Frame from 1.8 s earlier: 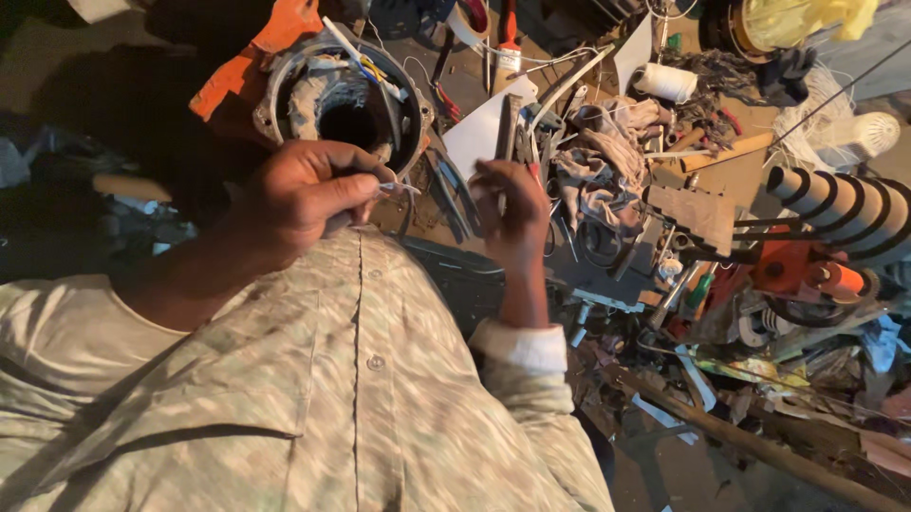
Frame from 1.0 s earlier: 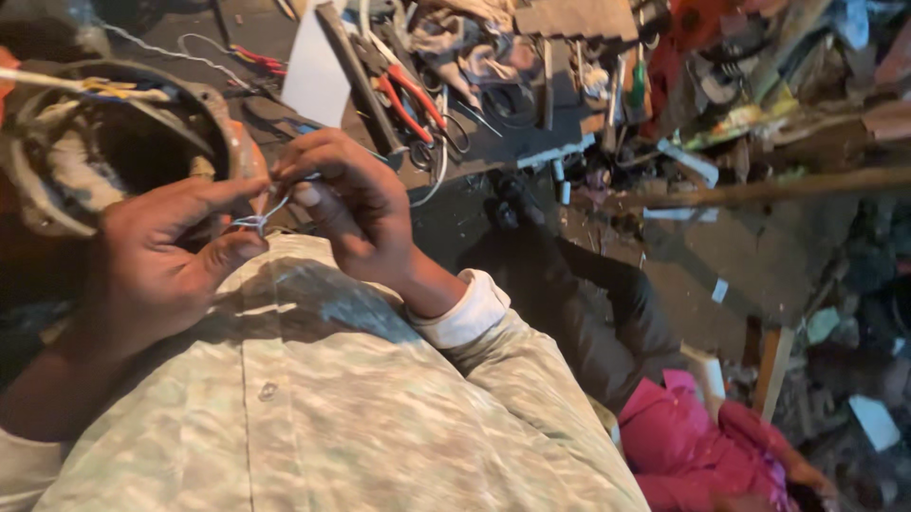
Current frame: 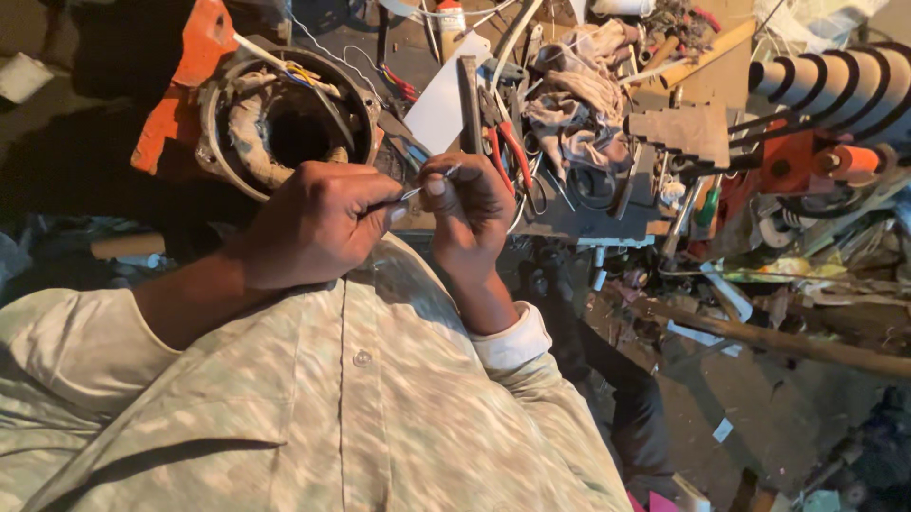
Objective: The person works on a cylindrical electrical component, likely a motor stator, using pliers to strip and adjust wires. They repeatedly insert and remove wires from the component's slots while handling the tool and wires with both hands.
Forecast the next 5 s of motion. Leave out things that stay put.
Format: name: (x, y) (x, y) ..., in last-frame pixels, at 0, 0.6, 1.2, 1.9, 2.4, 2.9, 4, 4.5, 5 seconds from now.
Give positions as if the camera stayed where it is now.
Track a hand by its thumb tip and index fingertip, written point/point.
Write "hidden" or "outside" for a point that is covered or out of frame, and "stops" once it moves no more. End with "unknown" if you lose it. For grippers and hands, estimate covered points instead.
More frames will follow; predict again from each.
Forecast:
short looped white cord: (410, 195) (413, 186) (410, 203) (423, 203) (462, 161) (326, 176) (343, 183) (328, 171) (384, 188)
left hand: (394, 215)/(395, 201) (398, 194)/(396, 231) (373, 200)/(370, 237) (381, 204)/(367, 239) (333, 119)/(365, 180) (242, 68)/(263, 48) (310, 142)/(324, 153) (243, 102)/(264, 97) (269, 118)/(276, 97)
right hand: (435, 177)/(436, 173) (427, 184)/(427, 170) (441, 200)/(439, 186) (459, 196)/(457, 189) (502, 128)/(493, 125) (346, 204)/(346, 204) (354, 209)/(351, 202) (362, 211)/(357, 200) (395, 173)/(399, 159)

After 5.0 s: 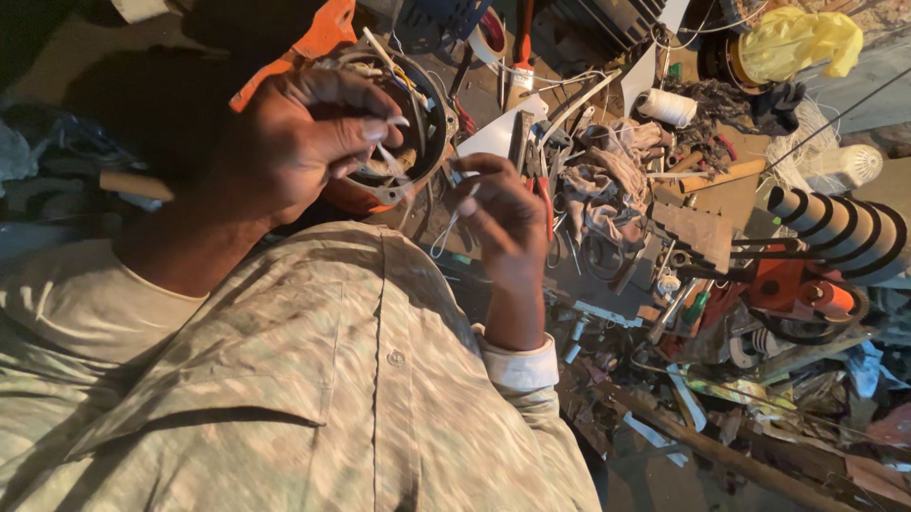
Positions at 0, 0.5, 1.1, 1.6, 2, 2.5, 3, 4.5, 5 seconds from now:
short looped white cord: (453, 216) (465, 200) (454, 193) (450, 194) (447, 199) (447, 200) (447, 191) (439, 198) (440, 207)
left hand: (382, 130)/(393, 114) (412, 201)/(424, 199) (401, 219)/(420, 194) (415, 201)/(416, 190) (413, 203)/(420, 199) (411, 214)/(422, 213) (415, 205)/(418, 198) (420, 199)/(428, 195) (426, 220)/(430, 202)
right hand: (462, 205)/(468, 194) (501, 185)/(499, 175) (483, 190)/(495, 179) (482, 192)/(492, 180) (468, 195)/(476, 183) (461, 201)/(473, 178) (431, 209)/(437, 206) (453, 196)/(463, 191) (464, 192)/(461, 194)

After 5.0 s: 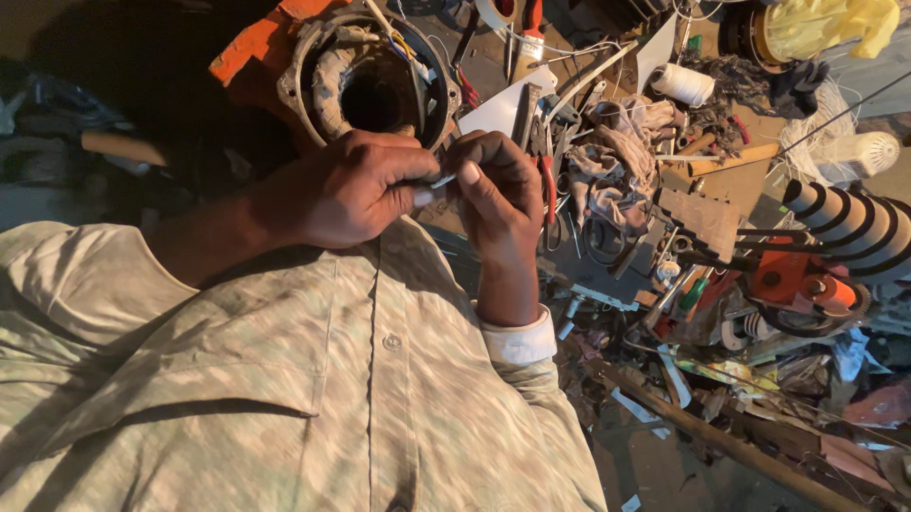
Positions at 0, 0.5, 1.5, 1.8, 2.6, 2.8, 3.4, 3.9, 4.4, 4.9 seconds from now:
short looped white cord: (443, 181) (444, 171) (468, 177) (500, 177) (490, 166) (489, 172) hidden hidden (425, 220) (383, 229)
left hand: (428, 195)/(432, 175) (427, 187)/(432, 181) (427, 187)/(431, 184) (411, 189)/(407, 181) (461, 203)/(468, 166) (454, 194)/(454, 180) (451, 209)/(437, 201) (425, 221)/(468, 194) (404, 222)/(399, 207) (369, 235)/(383, 222)
right hand: (470, 166)/(466, 167) (459, 187)/(464, 166) (529, 173)/(529, 163) (619, 161)/(617, 155) (578, 176)/(584, 166) (573, 183)/(581, 174) (545, 198)/(560, 188) (453, 210)/(475, 210) (432, 235)/(441, 220) (391, 246)/(404, 235)

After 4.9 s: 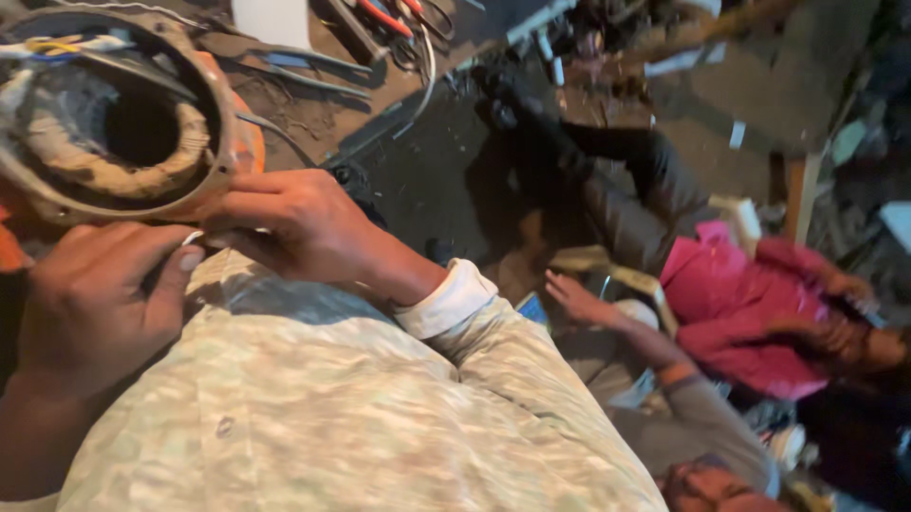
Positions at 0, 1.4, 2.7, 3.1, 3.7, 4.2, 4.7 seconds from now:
short looped white cord: (192, 236) hidden (228, 91) (239, 97) (296, 132) (295, 121) (276, 122)
left hand: (200, 250)/(191, 228) (289, 180)/(289, 183) (206, 110)/(199, 106) (220, 120)/(205, 112) (287, 151)/(280, 126) (284, 132)/(281, 112) (256, 132)/(248, 127)
right hand: (216, 242)/(205, 223) (320, 173)/(319, 160) (268, 84)/(265, 78) (276, 86)/(286, 98) (314, 141)/(308, 125) (327, 143)/(313, 125) (313, 133)/(314, 122)

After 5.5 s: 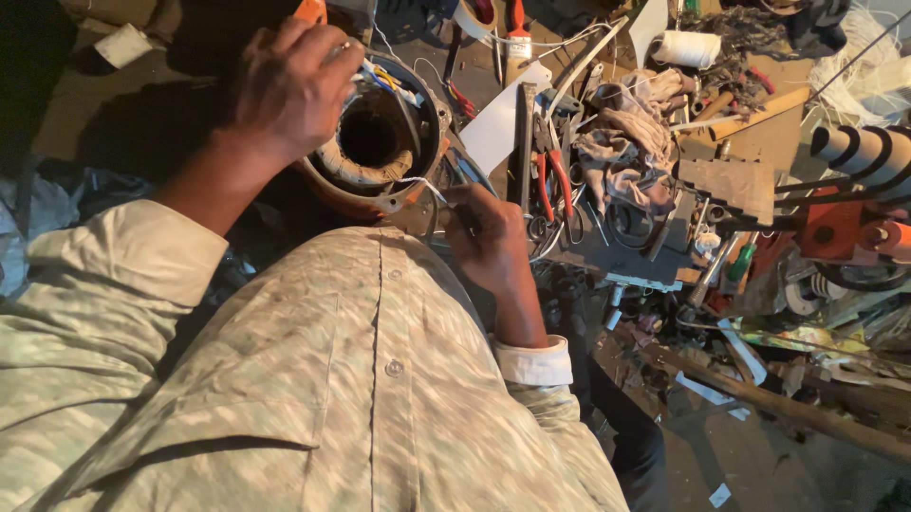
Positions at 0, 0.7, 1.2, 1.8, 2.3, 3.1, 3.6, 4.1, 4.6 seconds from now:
short looped white cord: (424, 182) (413, 37) (375, 24) (424, 28) (422, 73) (437, 70) stops
left hand: (349, 83)/(354, 54) (351, 82)/(347, 71) (340, 72)/(344, 65) (373, 81)/(363, 71) (388, 41)/(405, 40) (409, 50)/(403, 46) unknown
right hand: (450, 213)/(446, 194) (402, 96)/(397, 77) (367, 50)/(374, 46) (424, 65)/(427, 60) (411, 120)/(416, 116) (425, 114)/(434, 111) (419, 111)/(428, 108) (420, 111)/(429, 105) (417, 103)/(428, 98)

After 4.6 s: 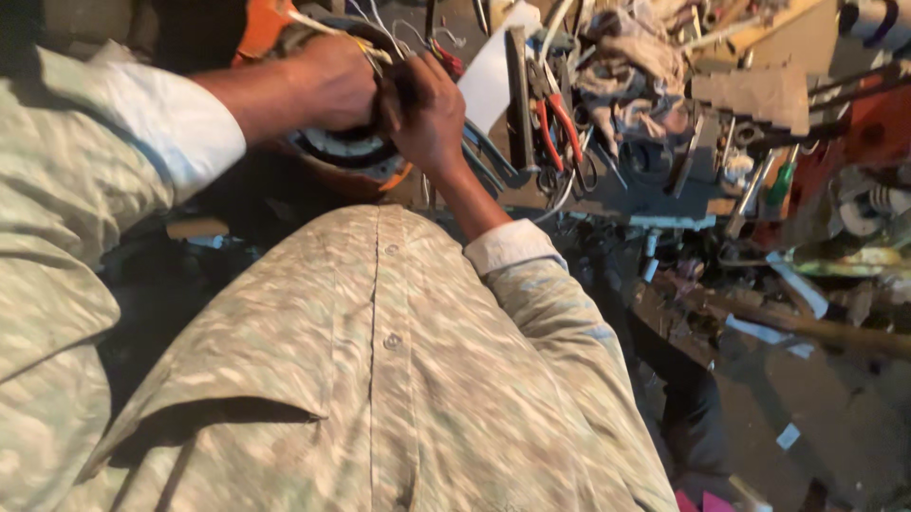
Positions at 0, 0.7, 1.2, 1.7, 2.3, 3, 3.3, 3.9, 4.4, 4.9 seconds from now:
short looped white cord: (387, 34) (389, 39) (391, 40) (385, 27) (376, 24) (378, 28) (381, 54) (452, 141) (429, 181) (423, 185)
left hand: (358, 109)/(338, 111) (350, 104)/(328, 105) (324, 107)/(321, 98) (239, 33)/outside (331, 44)/(322, 55) (311, 44)/(297, 26) (334, 65)/(347, 29) (409, 144)/(398, 140) (407, 164)/(400, 166) (394, 165)/(396, 167)
right hand: (378, 69)/(387, 61) (378, 73)/(386, 68) (384, 84)/(390, 74) (386, 83)/(392, 72) (378, 76)/(382, 69) (383, 78)/(385, 72) (399, 102)/(403, 97) (468, 167)/(472, 130) (439, 199)/(449, 190) (437, 204)/(449, 197)

